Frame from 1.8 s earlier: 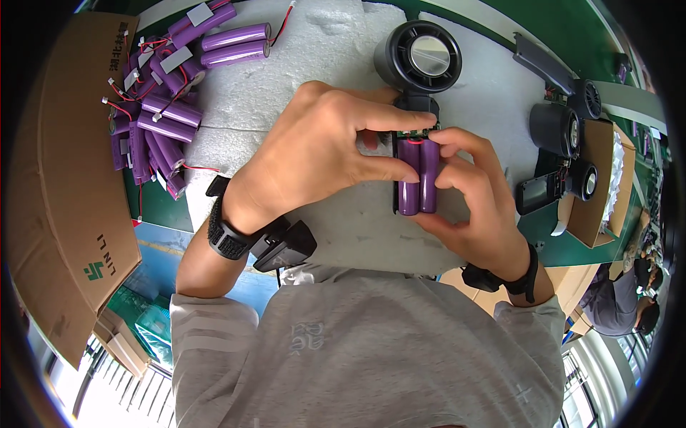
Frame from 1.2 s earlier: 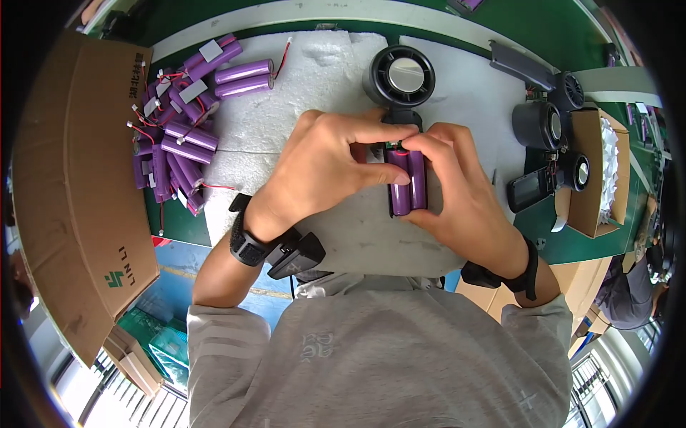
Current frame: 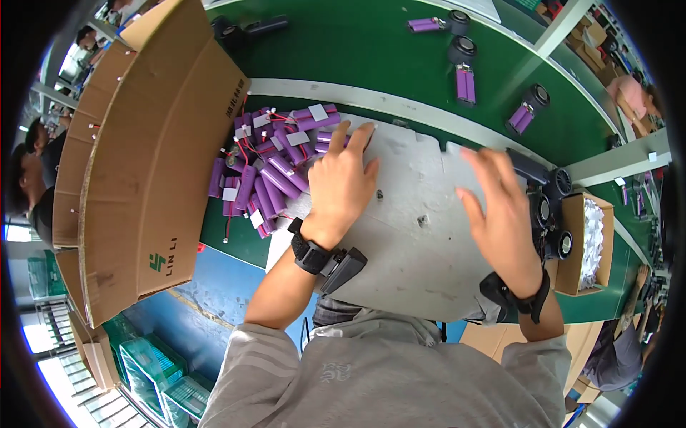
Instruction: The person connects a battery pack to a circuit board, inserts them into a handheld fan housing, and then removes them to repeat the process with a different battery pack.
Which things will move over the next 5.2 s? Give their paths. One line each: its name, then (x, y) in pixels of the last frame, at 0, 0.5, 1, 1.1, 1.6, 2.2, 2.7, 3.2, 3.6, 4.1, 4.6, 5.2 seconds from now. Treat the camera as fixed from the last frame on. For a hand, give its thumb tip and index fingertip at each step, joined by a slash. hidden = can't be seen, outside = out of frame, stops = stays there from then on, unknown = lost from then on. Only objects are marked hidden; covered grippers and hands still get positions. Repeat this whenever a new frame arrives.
black handheld fan housing: (542, 174) (542, 174) (542, 173) (541, 171) (557, 169) (450, 217) (431, 202) stops
purple battery pack: (330, 141) (329, 139) (350, 145) (359, 150) (365, 154) (368, 148) (397, 167) (469, 226) (452, 238) (445, 239) stops
small green circuit board: hidden hidden hidden hidden (547, 200) (424, 226) (401, 220) (406, 221) (408, 222) (409, 225) (412, 223) (411, 233)
left hand: (373, 160)/(369, 131) (364, 161)/(362, 151) (379, 167)/(380, 161) (385, 175)/(387, 166) (396, 189)/(399, 178) (397, 175)/(399, 170) (389, 159)/(393, 149) (425, 222)/(418, 202) (402, 234)/(417, 219) (406, 231)/(420, 222) (408, 230)/(419, 219) (402, 224)/(418, 223)
right hand: (467, 191)/(468, 155) (498, 224)/(495, 210) (557, 194)/(554, 161) (556, 196)/(552, 161) (579, 179)/(587, 124) (441, 185)/(458, 174) (447, 204)/(466, 147) (440, 244)/(446, 232) (433, 232)/(442, 226) (423, 233)/(431, 223) stops

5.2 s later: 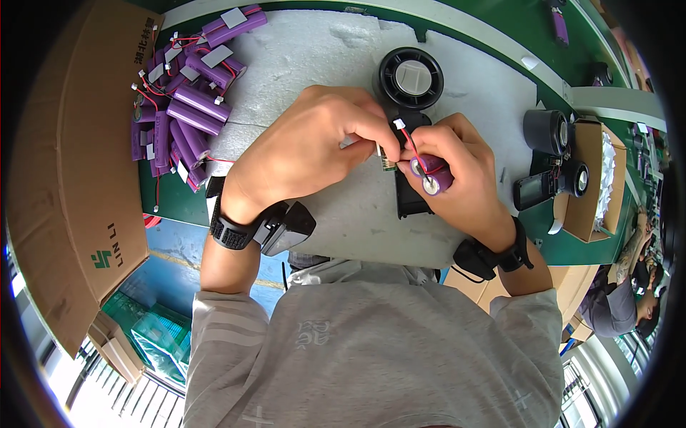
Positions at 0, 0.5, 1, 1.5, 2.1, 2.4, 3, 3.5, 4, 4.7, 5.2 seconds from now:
black handheld fan housing: (412, 120) (409, 119) (405, 130) (400, 130) (389, 138) (406, 128) stops
purple battery pack: (432, 174) (431, 177) (425, 181) (423, 191) (437, 180) (444, 174) (448, 173) (446, 178) (449, 175) (442, 170) (442, 170)
small green circuit board: (386, 158) (390, 153) (375, 143) (381, 142) (359, 149) (381, 143) (378, 152) (378, 142) (383, 146) (394, 145) (403, 149)
left hand: (371, 146)/(394, 145) (391, 165)/(410, 154) (376, 167)/(382, 147) (383, 161)/(379, 152) (371, 168)/(368, 160) (389, 169)/(384, 156) (383, 178)/(388, 136) (379, 170)/(376, 130) (378, 173)/(376, 133) (377, 169)/(387, 131) (377, 166)/(386, 141)
right hand: (402, 161)/(410, 142) (403, 167)/(409, 132) (397, 180)/(402, 144) (385, 207)/(394, 161) (381, 187)/(383, 155) (402, 166)/(398, 156) (406, 164)/(404, 156) (404, 172)/(400, 161) (407, 167)/(402, 155) (406, 168)/(407, 141) (401, 163)/(414, 137)

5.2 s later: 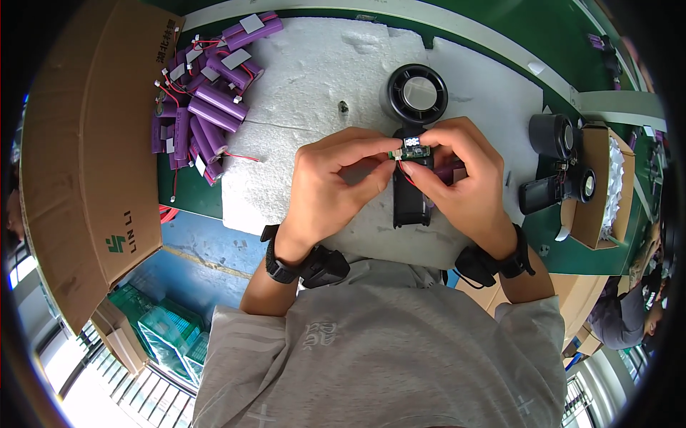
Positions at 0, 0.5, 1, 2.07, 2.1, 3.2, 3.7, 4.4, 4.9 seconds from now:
purple battery pack: (448, 171) (446, 172) (442, 172) (444, 179) (444, 179) (446, 178) (443, 186) (455, 178) (453, 180)
left hand: (386, 166)/(395, 142) (386, 166)/(397, 148) (381, 162)/(398, 146) (401, 171)/(407, 133) (401, 172)/(407, 134) (400, 166)/(397, 137) (400, 162)/(419, 145) (394, 169)/(416, 147) (389, 171)/(412, 147)
right hand: (409, 165)/(421, 139) (408, 163)/(412, 129) (410, 161)/(411, 130) (418, 153)/(421, 136) (418, 154)/(421, 138) (419, 154)/(418, 141) (423, 153)/(430, 133) (470, 196)/(473, 179) (468, 197)/(474, 179)

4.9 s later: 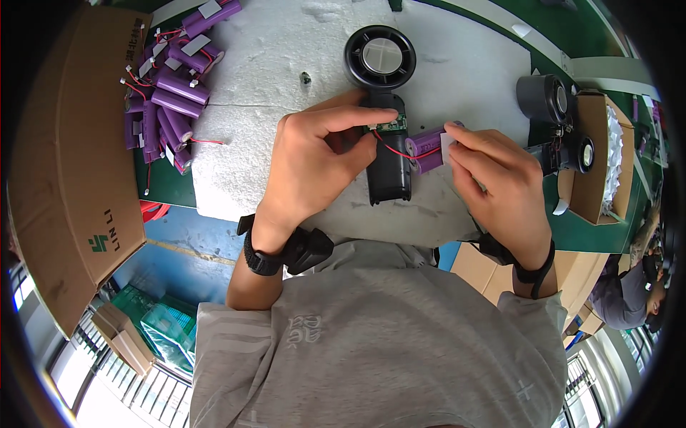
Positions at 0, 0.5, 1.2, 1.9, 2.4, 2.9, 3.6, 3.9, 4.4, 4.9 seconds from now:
purple battery pack: (434, 149) (432, 147) (434, 146) (428, 145) (433, 181) (436, 197) (400, 195) (392, 184) stops
right hand: (452, 166)/(457, 146) (455, 164)/(457, 151) (463, 159)/(466, 149) (461, 182)/(450, 133) (436, 197)/(406, 150) (448, 254)/(403, 162) (413, 231)/(394, 161) (402, 211)/(387, 156) (403, 213)/(393, 160) (405, 214)/(392, 168)

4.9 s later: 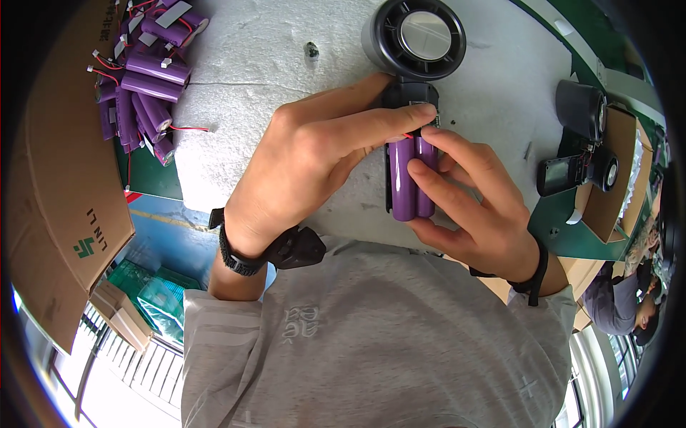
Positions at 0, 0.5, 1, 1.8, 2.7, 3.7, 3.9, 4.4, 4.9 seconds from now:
left hand: (380, 133)/(417, 107) (381, 133)/(419, 107) (396, 137)/(422, 108) (391, 140)/(414, 109) (384, 140)/(409, 109) unknown
right hand: (419, 215)/(413, 168) (417, 212)/(410, 178) (418, 205)/(420, 187) (412, 202)/(441, 205) (407, 206)/(437, 207) (408, 207)/(439, 206) (409, 201)/(433, 198) (415, 199)/(428, 190) (418, 195)/(430, 182)

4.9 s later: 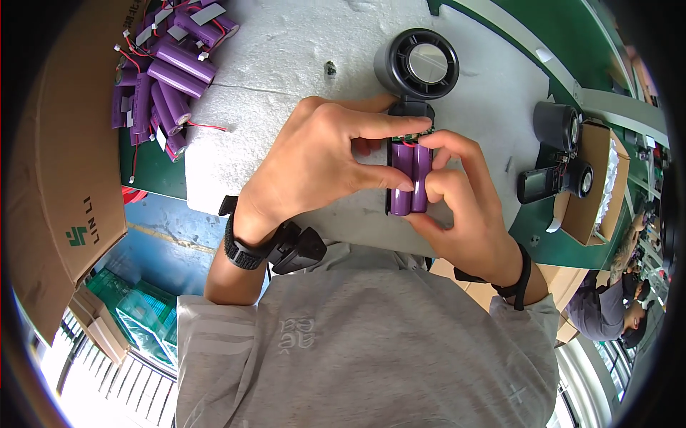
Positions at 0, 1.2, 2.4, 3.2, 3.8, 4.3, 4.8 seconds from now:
purple battery pack: (411, 179) (409, 164) hidden hidden hidden hidden hidden
black handheld fan housing: (556, 126) (556, 126) (551, 124) (437, 89) (450, 107) (434, 111) (435, 115)
purple battery pack: hidden outside (404, 117) (320, 77) (504, 183) (462, 170) (453, 180)
small green circuit board: hidden hidden hidden (407, 125) (395, 129) (384, 133) (406, 153)
left hand: (395, 186)/(418, 122) (403, 163)/(424, 111) (277, 86)/(319, 74) (223, 68)/(270, 72) (468, 219)/(473, 185) (385, 150)/(394, 122) (394, 168)/(419, 142)
right hand: (412, 205)/(426, 189) (402, 193)/(405, 138) (544, 134)/(556, 93) (446, 128)/(459, 57) (442, 168)/(477, 115) (431, 150)/(454, 147) (424, 157)/(444, 160)

